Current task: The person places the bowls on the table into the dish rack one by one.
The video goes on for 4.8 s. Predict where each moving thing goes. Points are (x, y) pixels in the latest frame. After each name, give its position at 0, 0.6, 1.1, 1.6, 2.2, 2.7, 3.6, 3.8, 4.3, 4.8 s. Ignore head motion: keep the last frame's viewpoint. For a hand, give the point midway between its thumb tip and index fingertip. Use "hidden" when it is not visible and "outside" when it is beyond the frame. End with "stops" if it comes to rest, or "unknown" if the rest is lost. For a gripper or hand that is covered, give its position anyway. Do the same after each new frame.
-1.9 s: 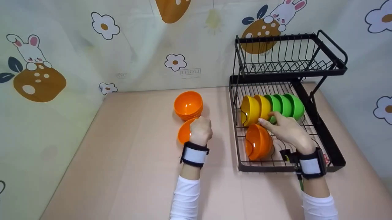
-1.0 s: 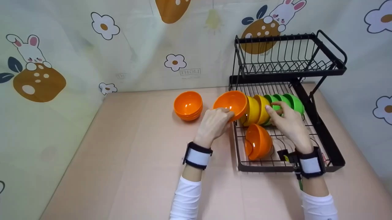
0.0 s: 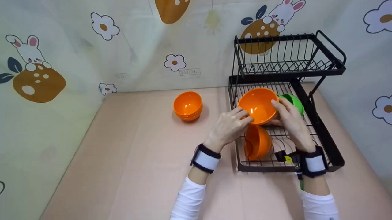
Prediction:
orange plastic bowl: (258, 106) (270, 108) (280, 113) (282, 123) (276, 135) (275, 139) stops
left hand: (249, 123) (239, 131) (235, 143) (235, 143) (235, 143) (235, 142) (235, 142) (235, 142) (224, 124) (201, 107)
right hand: (270, 100) (281, 99) (287, 105) (284, 113) (273, 122) (266, 127) (266, 130) (266, 130) (264, 128) (270, 122)

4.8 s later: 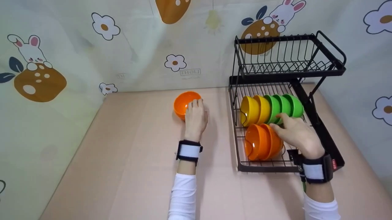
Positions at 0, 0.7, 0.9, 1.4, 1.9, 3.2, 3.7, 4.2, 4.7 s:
orange plastic bowl: (186, 103) (188, 103) (188, 103) (188, 103) (192, 96) (255, 102) (262, 105) (279, 106) (292, 116)
left hand: (201, 108) (194, 116) (194, 116) (191, 114) (197, 108) (251, 122) (259, 125) (250, 120) (238, 134)
right hand: (270, 123) (270, 121) (270, 121) (270, 120) (271, 117) (272, 99) (275, 99) (292, 98) (298, 104)

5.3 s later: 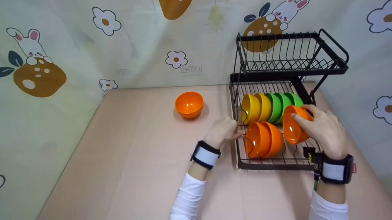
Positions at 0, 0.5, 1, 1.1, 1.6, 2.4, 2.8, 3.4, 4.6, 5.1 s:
orange plastic bowl: (296, 125) (287, 136) (286, 139) stops
orange plastic bowl: (189, 104) (189, 104) (189, 104) (189, 104) (189, 104) (189, 104) (190, 101) (190, 101) (227, 97) (251, 103)
left hand: (235, 137) (234, 139) (235, 139) (235, 139) (230, 130) (196, 111) (196, 114) (194, 113) (229, 116) (249, 126)
right hand: (295, 111) (282, 121) (276, 124) (276, 124) (277, 125) (278, 119) (279, 118) (279, 117) (273, 104) (268, 103)

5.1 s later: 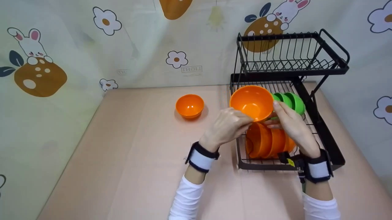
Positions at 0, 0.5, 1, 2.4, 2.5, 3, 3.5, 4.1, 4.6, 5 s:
orange plastic bowl: (252, 103) (262, 107) (263, 107) (297, 104) (300, 104) (307, 110) (309, 120) (300, 137) stops
left hand: (250, 126) (260, 129) (262, 129) (208, 106) (205, 107) (195, 113) (194, 116) stops
right hand: (269, 103) (274, 99) (275, 99) (309, 95) (313, 95) (318, 100) (312, 108) (294, 120) (290, 122) (289, 124)

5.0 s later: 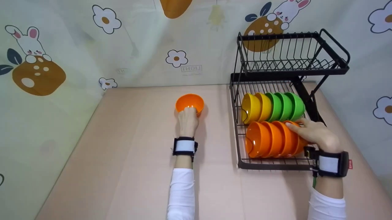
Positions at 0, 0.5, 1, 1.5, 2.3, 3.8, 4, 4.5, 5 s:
orange plastic bowl: (190, 104) (192, 104) (208, 102) (229, 105) (257, 105) (303, 108) (311, 111) (322, 122) (314, 133)
left hand: (191, 117) (195, 116) (208, 115) (223, 122) (246, 127) (236, 137) stops
right hand: (289, 124) (290, 119) (290, 114) (278, 107) (273, 106) (315, 98) (320, 100) (326, 110) (315, 119)

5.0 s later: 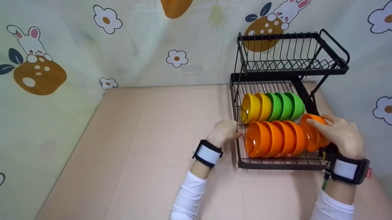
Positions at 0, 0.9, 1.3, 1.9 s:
right hand: (315, 119) (304, 125) (303, 127) unknown

